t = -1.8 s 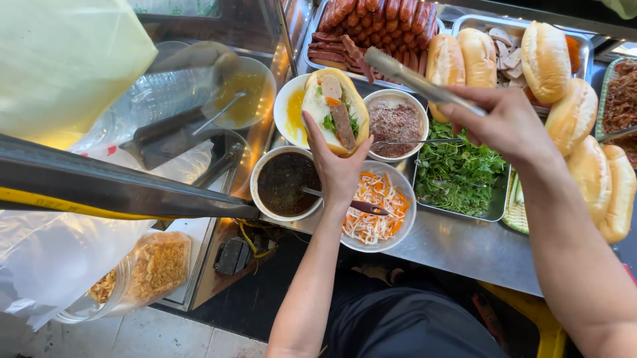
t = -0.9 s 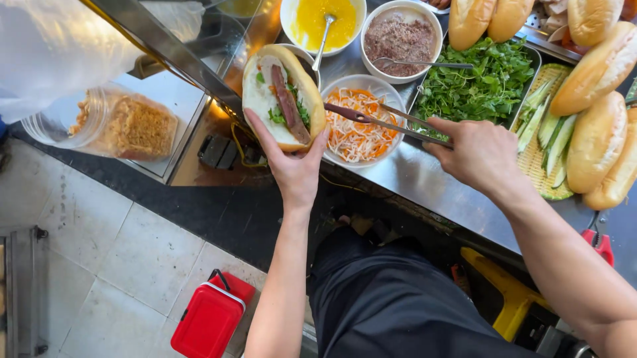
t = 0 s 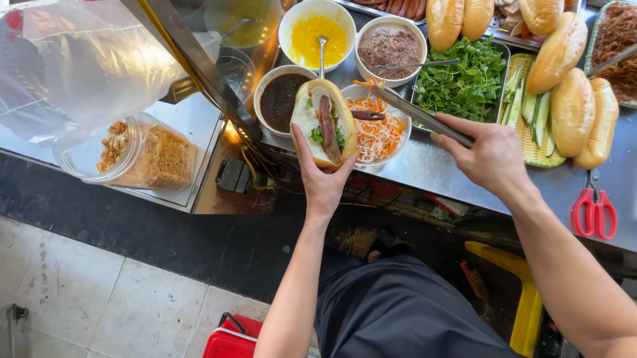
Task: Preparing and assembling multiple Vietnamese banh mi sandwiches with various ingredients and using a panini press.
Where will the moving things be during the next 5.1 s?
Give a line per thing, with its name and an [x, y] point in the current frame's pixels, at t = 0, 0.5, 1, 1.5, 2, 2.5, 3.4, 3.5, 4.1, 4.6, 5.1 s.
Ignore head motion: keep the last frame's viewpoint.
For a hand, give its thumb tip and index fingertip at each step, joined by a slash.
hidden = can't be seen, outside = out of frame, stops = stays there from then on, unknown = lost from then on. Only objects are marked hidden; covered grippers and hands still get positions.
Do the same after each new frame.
filled banh mi sandwich: [324, 123] [347, 113] [317, 113] [331, 119] [346, 106] [336, 111] [265, 170] [266, 168] [283, 112] [287, 127] [280, 127]
metal tongs: [420, 115] [396, 130] [439, 117] [452, 127] [407, 144] [482, 116] [466, 127] stops
sauce ladle with brown handle: [358, 114] [358, 114] [358, 114] [358, 114] [358, 114] [358, 114] [320, 82] [327, 77] [382, 83] [376, 75] [362, 89]
sausage slice: [326, 121] [353, 119] [323, 111] [336, 116] [348, 95] [342, 103] [270, 162] [271, 160] [281, 136] [292, 110] [286, 114]
bunch of pickled carrot and daikon: [370, 89] [338, 89] [308, 97] [322, 103] [333, 86] [327, 94] [257, 154] [259, 153] [270, 90] [280, 108] [273, 109]
left hand: [354, 159]/[294, 126] [379, 154]/[315, 114] [352, 150]/[284, 118] [360, 159]/[300, 123] [378, 144]/[313, 109] [367, 151]/[302, 117] [268, 210]/[240, 173] [269, 206]/[242, 170] [288, 146]/[258, 107] [294, 177]/[257, 124] [284, 175]/[252, 127]
right hand: [440, 140]/[442, 118] [409, 163]/[416, 130] [451, 152]/[462, 119] [470, 154]/[475, 129] [429, 178]/[433, 143] [491, 145]/[505, 129] [339, 82]/[340, 72] [353, 71]/[352, 65] [443, 73]/[435, 74] [455, 97]/[451, 83] [432, 108]/[422, 101]

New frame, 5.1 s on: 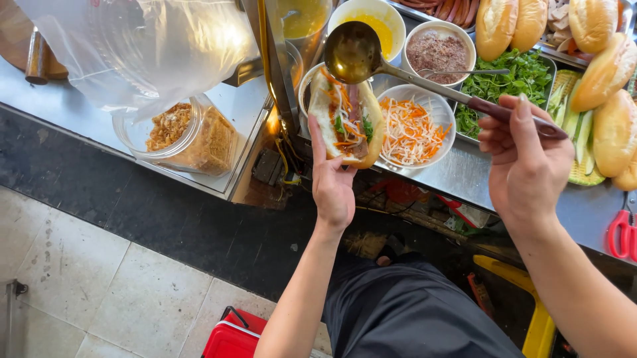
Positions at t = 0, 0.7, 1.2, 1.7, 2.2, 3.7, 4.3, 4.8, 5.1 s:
filled banh mi sandwich: [345, 117] [409, 127] [555, 132] [589, 137] [524, 150] [532, 155] outside outside outside
metal tongs: [505, 137] [505, 137] [505, 137] [505, 137] [505, 137] [520, 136] [485, 127] stops
sauce ladle with brown handle: [433, 87] [389, 107] [369, 117] stops
sausage slice: [353, 104] [411, 118] [561, 122] [600, 128] [521, 140] [522, 147] hidden hidden hidden
bunch of pickled carrot and daikon: [338, 99] [398, 108] [550, 105] [589, 112] [508, 128] [517, 136] hidden hidden hidden
left hand: [345, 167]/[315, 115] [386, 176]/[368, 120] [517, 176]/[508, 120] [559, 174]/[544, 121] [491, 140]/[501, 120] [503, 140]/[517, 135] [590, 164]/[593, 173] outside [610, 215]/[601, 212]
right hand: [522, 109]/[506, 101] [424, 142]/[416, 122] [580, 150]/[550, 130] [604, 153]/[587, 132] [553, 159]/[540, 133] [564, 165]/[572, 153] [622, 204]/outside outside outside

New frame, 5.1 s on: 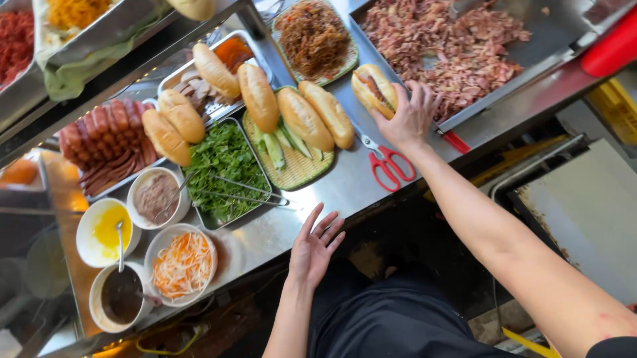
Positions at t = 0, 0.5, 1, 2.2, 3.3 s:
filled banh mi sandwich: [375, 92] [368, 84] [366, 81] hidden hidden
metal tongs: [247, 193] [247, 193] [247, 193] [247, 193] [265, 211]
left hand: [312, 215]/[322, 205] [294, 194]/[309, 202] [279, 204]/[294, 206] [244, 214]/[265, 212] [323, 230]/[313, 225]
right hand: [372, 111]/[392, 84] [362, 164]/[362, 156] [371, 103]/[403, 76] unknown

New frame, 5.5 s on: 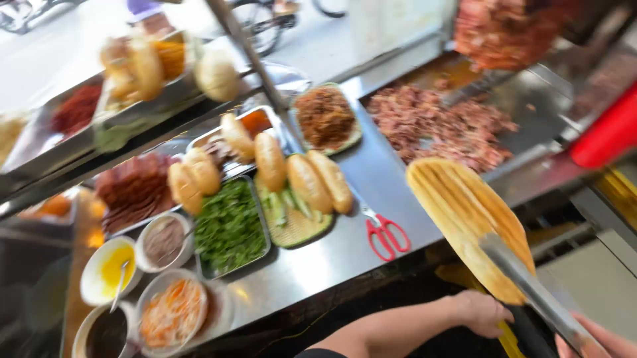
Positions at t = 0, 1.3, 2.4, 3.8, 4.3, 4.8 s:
metal tongs: [538, 296] outside [543, 322] hidden [73, 129] [260, 159]
toasted banh mi with grill marks: [466, 227] hidden hidden [91, 102] stops
toasted banh mi with grill marks: hidden hidden [576, 289] hidden [5, 136] [28, 130]
panini press lid: [592, 288] [619, 330] outside [582, 307] stops
left hand: [500, 334]/[502, 326] [480, 310]/[500, 303] [636, 267]/[635, 258] [481, 339]/[497, 325] [243, 320]/[241, 340] [251, 248]/[257, 240]
right hand: [558, 317]/[534, 290] outside [551, 338]/[537, 331] unknown

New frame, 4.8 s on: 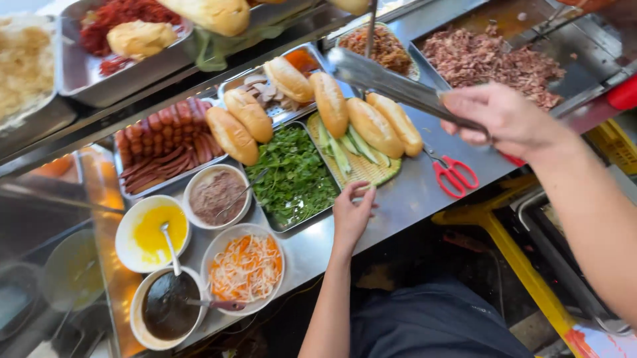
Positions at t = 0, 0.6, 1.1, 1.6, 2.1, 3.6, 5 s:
metal tongs: [408, 92] [515, 107] stops
red-handled scissors: [445, 167] [445, 167] [457, 167] [475, 221] [461, 217] [482, 147] [454, 224]
plain baguette roll: [397, 123] [414, 101] [407, 131] [366, 147] [395, 159] [456, 147] [447, 125]
plain baguette roll: [374, 127] [374, 127] [374, 127] [374, 127] [374, 127] [374, 127] [337, 149]
left hand: [374, 192]/[370, 185] [425, 115]/[424, 73] [400, 120]/[405, 114] [348, 142]/[361, 135] [383, 151]/[376, 144] [442, 126]/[429, 126] [312, 151]/[316, 138]
right hand: [447, 105]/[441, 120] [480, 147]/[476, 138] [481, 184]/[468, 157] [497, 226]/[469, 225] [465, 225]/[461, 235] [474, 164]/[480, 143] [467, 232]/[449, 241]

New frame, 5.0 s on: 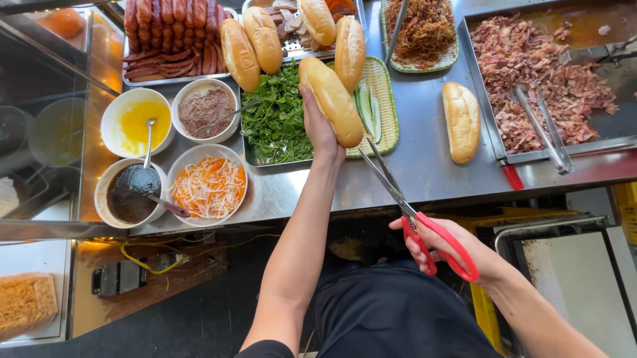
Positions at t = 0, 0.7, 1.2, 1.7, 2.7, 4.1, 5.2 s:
red-handled scissors: [411, 214] [426, 180] [464, 153] [475, 135] [423, 183] [488, 187] [371, 187]
plain baguette roll: [331, 101] [377, 115] [403, 144] [427, 141] [425, 129] stops
plain baguette roll: [349, 53] [349, 53] [349, 53] [349, 53] [363, 107] [394, 128] [207, 178]
left hand: [301, 91]/[314, 82] [364, 108]/[363, 99] [399, 138]/[396, 114] [402, 95]/[391, 88] [340, 97]/[347, 95] [374, 113]/[387, 112] [211, 200]/[191, 166]
right hand: [416, 223]/[399, 227] [424, 186]/[409, 199] [453, 154]/[432, 176] [436, 160]/[453, 144] [421, 190]/[404, 200] [464, 204]/[481, 197] [216, 174]/[198, 153]

